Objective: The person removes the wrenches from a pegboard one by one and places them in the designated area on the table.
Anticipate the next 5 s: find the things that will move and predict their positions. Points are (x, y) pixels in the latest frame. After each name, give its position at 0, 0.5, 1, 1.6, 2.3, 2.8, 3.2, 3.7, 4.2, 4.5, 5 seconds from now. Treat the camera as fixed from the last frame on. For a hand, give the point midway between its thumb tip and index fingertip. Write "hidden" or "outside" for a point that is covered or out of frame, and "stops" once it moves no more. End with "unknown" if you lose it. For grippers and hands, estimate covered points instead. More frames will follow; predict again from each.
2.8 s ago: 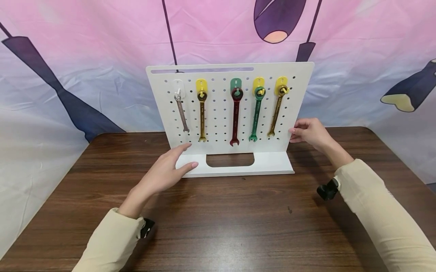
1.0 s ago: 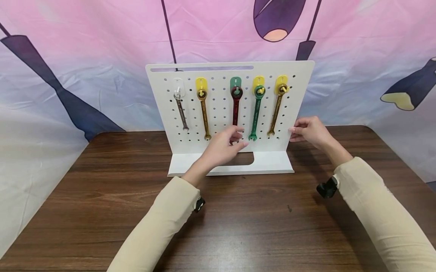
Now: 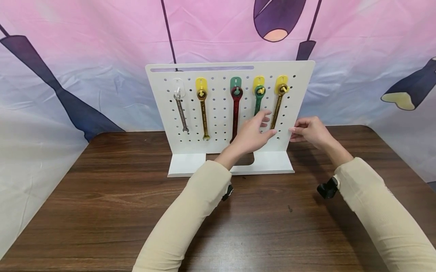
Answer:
gold combination wrench: (277, 111) (277, 111) (278, 111) (280, 115) (282, 121) (285, 123) (287, 123) (291, 122) (288, 124) (281, 133) (260, 151)
left hand: (268, 120) (271, 112) (273, 107) (276, 107) (279, 114) (281, 115) (284, 112) (286, 111) (286, 112) (277, 123) (255, 142)

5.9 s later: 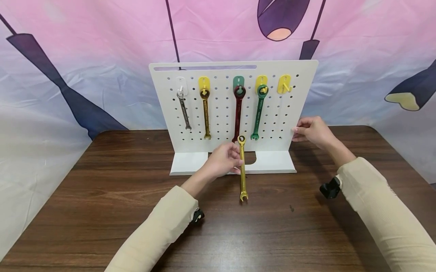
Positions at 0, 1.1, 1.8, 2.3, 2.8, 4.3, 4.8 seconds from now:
gold combination wrench: (243, 168) (236, 192) (236, 204) stops
left hand: (237, 159) (230, 182) (230, 194) (229, 195) (229, 194) (235, 165) (243, 149)

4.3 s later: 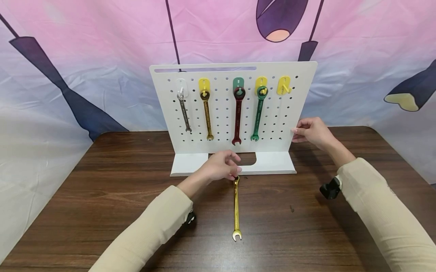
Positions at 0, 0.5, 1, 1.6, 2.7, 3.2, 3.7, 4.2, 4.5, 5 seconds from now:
green combination wrench: (258, 114) (258, 114) (258, 114) (258, 114) (263, 121) (265, 125) stops
left hand: (235, 166) (243, 150) (249, 135) (251, 126) (258, 122) (260, 124) stops

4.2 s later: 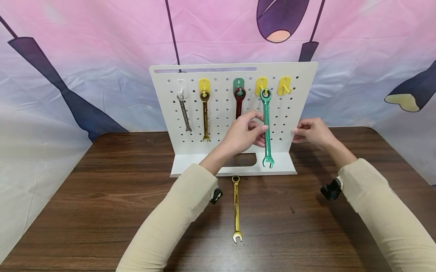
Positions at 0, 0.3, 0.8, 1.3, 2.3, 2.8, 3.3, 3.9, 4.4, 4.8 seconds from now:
green combination wrench: (267, 128) (268, 127) (267, 127) (268, 129) (242, 154) (233, 166) (225, 176) (222, 188) (221, 197) (220, 204)
left hand: (263, 124) (264, 124) (263, 123) (263, 128) (237, 151) (228, 160) (220, 169) (215, 181) (215, 191) (214, 197)

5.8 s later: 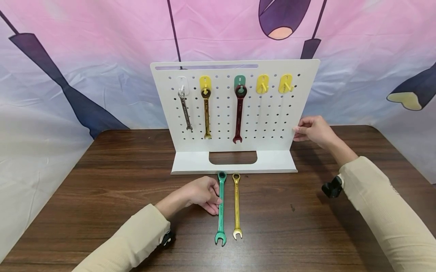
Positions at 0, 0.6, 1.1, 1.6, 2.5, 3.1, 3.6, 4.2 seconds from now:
red combination wrench: (239, 114) (239, 114) (239, 114) (239, 114) (239, 114) (239, 115) (241, 118) (243, 124)
left hand: (215, 201) (213, 199) (214, 183) (215, 159) (227, 135) (234, 120) (236, 120) (238, 123)

